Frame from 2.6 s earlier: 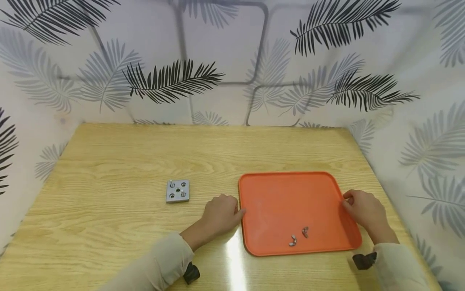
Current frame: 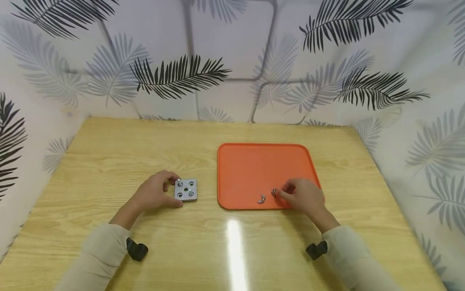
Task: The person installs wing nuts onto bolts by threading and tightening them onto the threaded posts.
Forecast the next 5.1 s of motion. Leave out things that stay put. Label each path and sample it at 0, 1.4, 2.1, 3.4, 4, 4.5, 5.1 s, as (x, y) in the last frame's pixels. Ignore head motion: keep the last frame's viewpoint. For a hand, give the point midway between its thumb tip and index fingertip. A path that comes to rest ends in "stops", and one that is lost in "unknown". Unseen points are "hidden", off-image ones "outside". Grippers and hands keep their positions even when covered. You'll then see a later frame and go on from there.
square metal plate with bolts: (186, 190) (194, 199) stops
silver wing nut: (275, 192) (259, 181) (212, 181) (187, 189) stops
left hand: (187, 189) (195, 197) stops
right hand: (277, 189) (256, 182) (212, 180) (190, 187) stops

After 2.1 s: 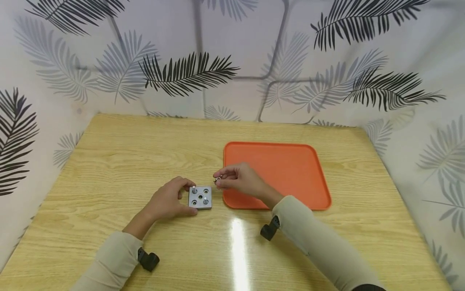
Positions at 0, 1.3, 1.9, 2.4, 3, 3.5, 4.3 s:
silver wing nut: (217, 179) (193, 186) stops
right hand: (218, 179) (196, 185) stops

